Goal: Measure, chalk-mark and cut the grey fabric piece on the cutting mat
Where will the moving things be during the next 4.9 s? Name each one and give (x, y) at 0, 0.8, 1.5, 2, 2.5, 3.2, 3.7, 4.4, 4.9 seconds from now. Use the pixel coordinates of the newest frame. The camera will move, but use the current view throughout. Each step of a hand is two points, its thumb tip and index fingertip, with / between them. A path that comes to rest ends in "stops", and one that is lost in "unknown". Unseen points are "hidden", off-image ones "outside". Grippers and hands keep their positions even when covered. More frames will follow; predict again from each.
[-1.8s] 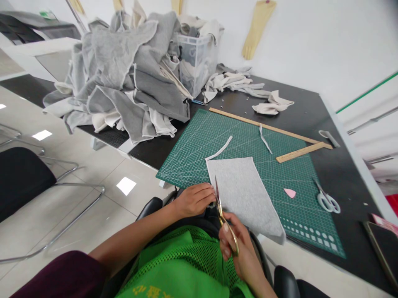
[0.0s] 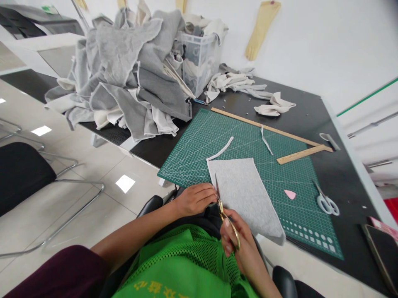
left hand: (214, 202)/(218, 199) (212, 196)/(217, 193) (211, 197)/(216, 196) (210, 196)/(217, 195) (211, 197)/(216, 196) (209, 196)/(214, 193) stops
right hand: (224, 220)/(219, 213) (221, 223)/(218, 216) (220, 219)/(218, 213) (219, 214)/(218, 210) (216, 217)/(216, 211) (220, 225)/(218, 219) (217, 219)/(216, 213) (215, 213)/(216, 209) (215, 214)/(216, 210)

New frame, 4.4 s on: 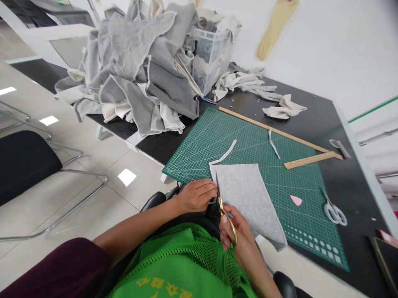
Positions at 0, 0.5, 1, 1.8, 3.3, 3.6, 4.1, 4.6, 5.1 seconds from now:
left hand: (212, 196)/(218, 194) (212, 196)/(218, 194) (212, 196)/(218, 195) (212, 196)/(218, 194) (214, 197)/(218, 196) (214, 198)/(218, 196) (214, 199)/(218, 197) (208, 185)/(215, 182) (208, 185)/(214, 185)

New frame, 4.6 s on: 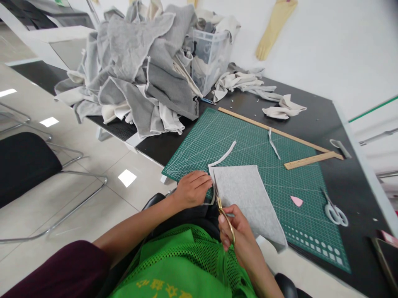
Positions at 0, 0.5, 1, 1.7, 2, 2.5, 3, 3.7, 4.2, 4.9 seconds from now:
right hand: (219, 213)/(222, 217) (218, 213)/(221, 216) (217, 213)/(220, 216) (217, 215)/(220, 216) (217, 212)/(221, 214) (217, 205)/(220, 210) (217, 210)/(219, 213) (216, 207)/(218, 210) stops

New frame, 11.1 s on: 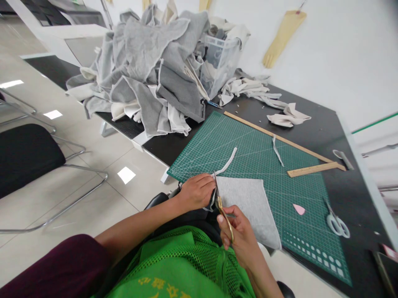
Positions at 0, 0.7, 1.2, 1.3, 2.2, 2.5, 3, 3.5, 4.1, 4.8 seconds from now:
gold-handled scissors: (220, 204) (220, 200) (220, 198) (220, 199) (219, 196) (218, 194) stops
right hand: (219, 215)/(222, 216) (219, 207)/(222, 211) (218, 206)/(222, 209) (218, 206)/(222, 209) (219, 203)/(222, 208) (217, 199)/(220, 205) (215, 201)/(218, 206) stops

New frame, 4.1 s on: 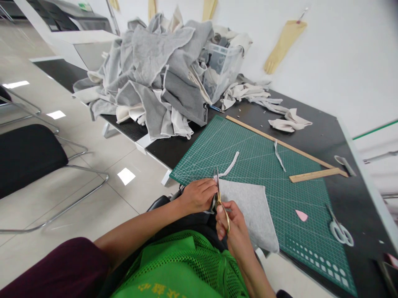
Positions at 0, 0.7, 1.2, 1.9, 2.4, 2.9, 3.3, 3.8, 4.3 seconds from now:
gold-handled scissors: (219, 198) (219, 198) (235, 199) (261, 200) (260, 165) (266, 166) stops
long thin grey fabric strip: (216, 176) (217, 176) (221, 177) (228, 162) (240, 144) (251, 154) (254, 158) (252, 163) (254, 166)
left hand: (213, 193)/(218, 192) (213, 192)/(218, 192) (225, 200)/(220, 192) (227, 162)/(224, 164) (246, 134)/(242, 136) (259, 149)/(256, 149) (263, 155)/(260, 154) (261, 161)/(260, 160) (263, 165)/(263, 164)
right hand: (218, 205)/(220, 209) (217, 206)/(220, 208) (247, 205)/(239, 210) (261, 211)/(260, 210) (254, 171)/(259, 172) (269, 174)/(267, 175) (266, 174)/(266, 179) (263, 175)/(263, 178) (262, 175)/(263, 177)

